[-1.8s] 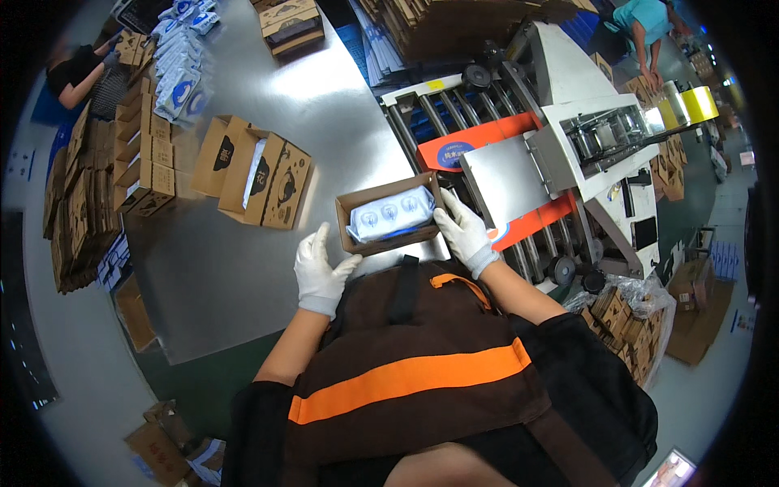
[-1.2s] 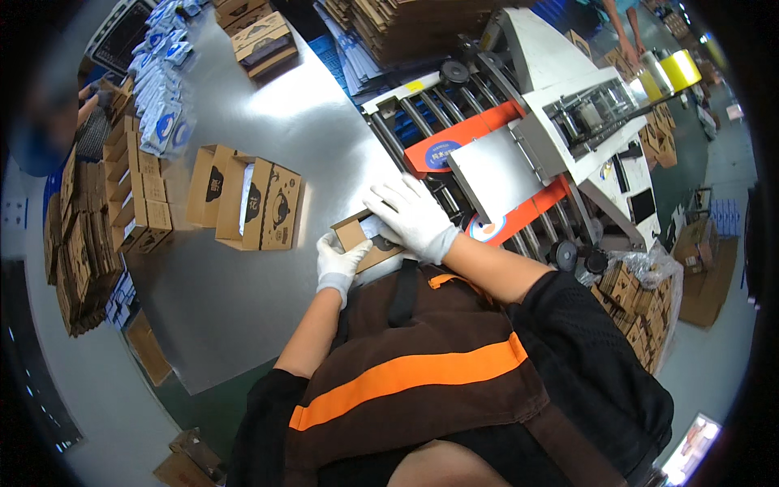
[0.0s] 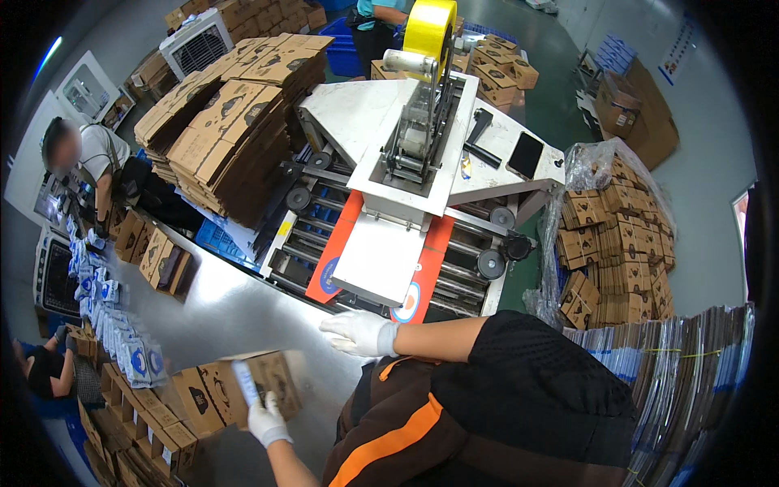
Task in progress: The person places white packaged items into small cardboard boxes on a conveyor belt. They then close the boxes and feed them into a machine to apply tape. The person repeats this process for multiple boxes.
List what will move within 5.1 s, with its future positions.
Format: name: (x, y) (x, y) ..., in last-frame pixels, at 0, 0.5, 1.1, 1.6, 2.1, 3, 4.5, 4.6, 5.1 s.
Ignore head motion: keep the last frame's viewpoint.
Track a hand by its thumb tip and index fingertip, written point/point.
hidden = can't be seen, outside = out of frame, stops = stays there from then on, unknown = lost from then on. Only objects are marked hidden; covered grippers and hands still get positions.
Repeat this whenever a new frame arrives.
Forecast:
small cardboard box with white packs: (262, 385) (302, 373) (301, 374) (346, 330) (364, 300) hidden hidden hidden hidden
small cardboard box with white packs: (201, 399) (201, 399) (201, 399) (201, 399) (201, 399) (313, 373) hidden hidden hidden
left hand: (272, 393)/(262, 398) (310, 408)/(280, 402) (307, 375)/(285, 376) (338, 341)/(346, 344) (270, 358)/(238, 354) (329, 404)/(317, 395) (216, 416)/(208, 411) (181, 455)/(167, 451) (174, 446)/(149, 423)
right hand: (334, 344)/(323, 328) (325, 364)/(313, 335) (297, 376)/(278, 359) (364, 349)/(342, 318) (376, 358)/(367, 354) (345, 383)/(339, 371) (296, 334)/(287, 329) (283, 339)/(275, 333) (318, 352)/(301, 332)

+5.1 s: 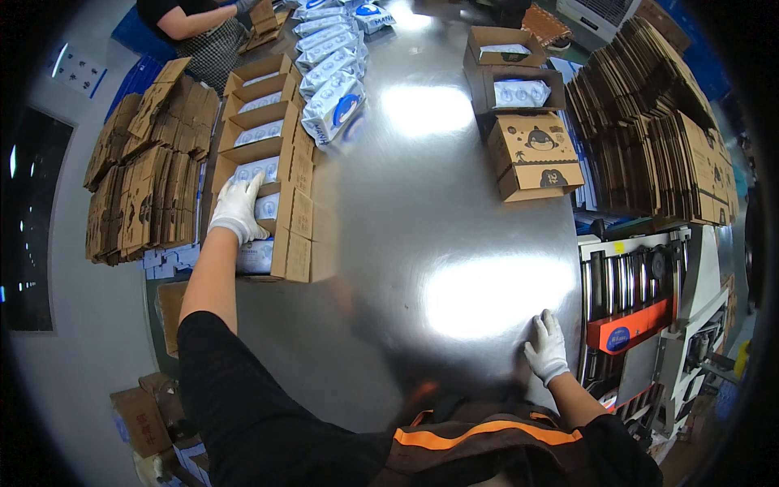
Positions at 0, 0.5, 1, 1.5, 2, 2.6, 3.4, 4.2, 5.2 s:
small cardboard box with white packs: (268, 257) (412, 373) (555, 380) (579, 384) (578, 387) (616, 383) hidden hidden hidden
small cardboard box with white packs: (270, 209) (397, 308) (534, 356) (518, 356) (518, 356) (521, 366) (539, 380) (614, 383) hidden
small cardboard box with white packs: (262, 170) (365, 284) (511, 317) (511, 317) (511, 317) (511, 317) (511, 317) (510, 323) (562, 379)
left hand: (263, 234)/(261, 175) (416, 328)/(398, 282) (538, 391)/(541, 362) (553, 401)/(549, 391) (552, 381)/(533, 369) (535, 375)/(528, 369) (510, 363)/(484, 342) (517, 340)/(516, 330) (536, 379)/(515, 343)
right hand: (529, 347)/(539, 318) (519, 351)/(518, 332) (587, 370)/(590, 372) (577, 379)/(579, 369) (562, 405)/(572, 384) (590, 398)/(595, 379) (557, 383)/(563, 362) (584, 389)/(595, 367) (553, 399)/(568, 373)

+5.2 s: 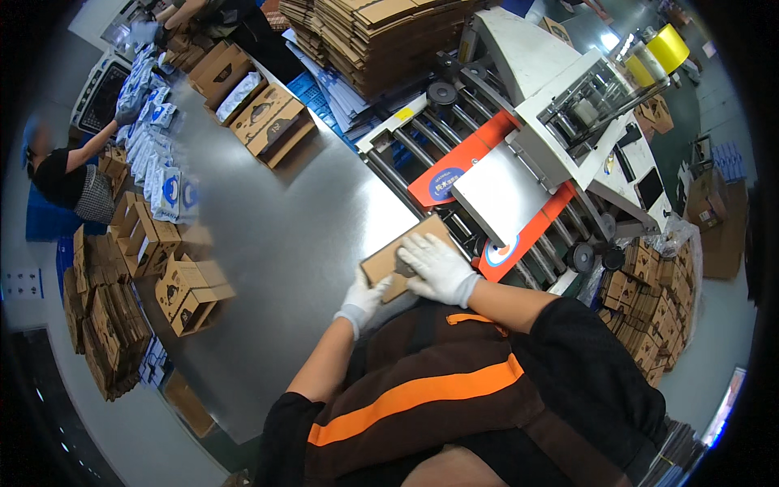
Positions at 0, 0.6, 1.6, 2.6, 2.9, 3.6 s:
small cardboard box with white packs: (191, 296) (191, 296) (158, 264) (319, 285) stops
small cardboard box with white packs: (150, 247) (150, 247) (147, 242) (277, 281) (272, 286) (272, 286)
small cardboard box with white packs: (139, 230) (139, 230) (139, 230) (236, 278) (230, 281) (230, 281)
small cardboard box with white packs: hidden hidden hidden (360, 263) (372, 269) (383, 271)
small cardboard box with white packs: hidden (116, 223) (118, 224) (404, 269) (417, 291) (427, 288)
left hand: (391, 274)/(360, 257) (209, 285)/(201, 280) (144, 242)/(160, 236) (259, 275)/(247, 261) (319, 333)/(313, 327) (354, 304)/(357, 313)
right hand: (411, 281)/(403, 250) (396, 287)/(392, 283) (138, 219)/(139, 212) (321, 279)/(334, 262) (393, 230)/(391, 219) (413, 237)/(415, 234)

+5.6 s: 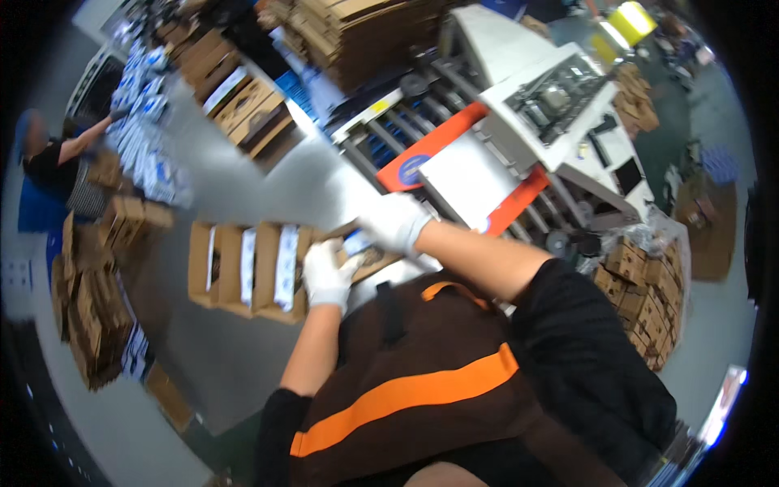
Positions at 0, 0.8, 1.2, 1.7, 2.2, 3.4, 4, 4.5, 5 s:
small cardboard box with white packs: (284, 270) (284, 270) (284, 270) (347, 247) (348, 249) (433, 208) hidden hidden hidden
small cardboard box with white packs: (242, 268) (242, 268) (242, 268) (242, 268) (242, 268) (262, 269) (335, 251) (330, 253) (410, 221)
small cardboard box with white packs: (358, 248) (389, 244) (417, 212) hidden hidden hidden hidden hidden hidden
left hand: (358, 259)/(340, 250) (364, 251)/(356, 276) (390, 237)/(377, 225) (348, 281)/(331, 260) (340, 284)/(333, 271) (278, 273)/(265, 271) (334, 285)/(317, 268) (335, 257)/(310, 259) (389, 244)/(369, 230)
right hand: (360, 236)/(362, 228) (383, 253)/(370, 227) (401, 255)/(395, 230) (363, 251)/(366, 210) (366, 271)/(370, 264) (388, 251)/(382, 235) (368, 261)/(369, 241) (334, 251)/(325, 222) (407, 246)/(403, 220)

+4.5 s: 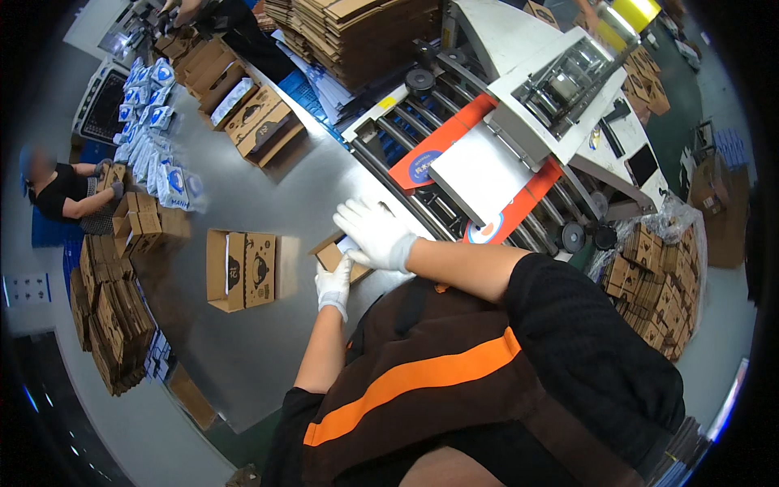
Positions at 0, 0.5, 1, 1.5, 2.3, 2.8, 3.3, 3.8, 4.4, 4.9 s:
small cardboard box with white packs: (347, 252) (427, 217) hidden hidden hidden hidden hidden hidden hidden hidden
small cardboard box with white packs: (241, 269) (241, 269) (295, 259) (376, 251) (416, 229) hidden hidden hidden hidden hidden
left hand: (352, 255)/(327, 258) (406, 241)/(386, 227) (323, 270)/(315, 271) (358, 286)/(341, 262) (410, 248)/(395, 240) (342, 261)/(347, 263) (338, 269)/(342, 270) (353, 279)/(353, 275) (340, 230)/(347, 227) outside
right hand: (351, 252)/(340, 224) (423, 245)/(418, 219) (406, 242)/(403, 221) (390, 277)/(389, 271) (424, 246)/(417, 219) (377, 198)/(371, 192) (405, 256)/(400, 256) (429, 264)/(424, 263) (449, 272)/(448, 275) (498, 221)/(490, 214)

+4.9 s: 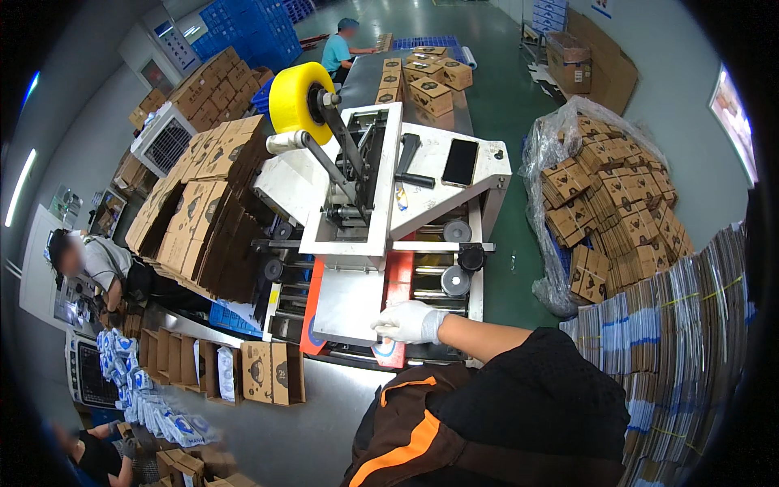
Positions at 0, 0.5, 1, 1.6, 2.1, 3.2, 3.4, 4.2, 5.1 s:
small cardboard box with white packs: (273, 371) (273, 371) (274, 369) (327, 397) (314, 413) (355, 376) (354, 362) hidden hidden
small cardboard box with white packs: (226, 374) (226, 374) (226, 374) (226, 374) (226, 374) (226, 374) (226, 374) (300, 414) (329, 415)
left hand: outside outside (268, 401)/(258, 394) (300, 394)/(317, 399) (321, 454)/(326, 450) (355, 403)/(343, 393) (359, 381)/(344, 374) (291, 401)/(303, 412) (337, 441)/(326, 433)
right hand: (378, 332)/(375, 328) (363, 373)/(362, 372) (323, 385)/(327, 381) (286, 415)/(299, 423) (293, 395)/(283, 376) (355, 391)/(335, 381) (344, 378)/(332, 368) (305, 386)/(310, 380) (325, 408)/(329, 399)

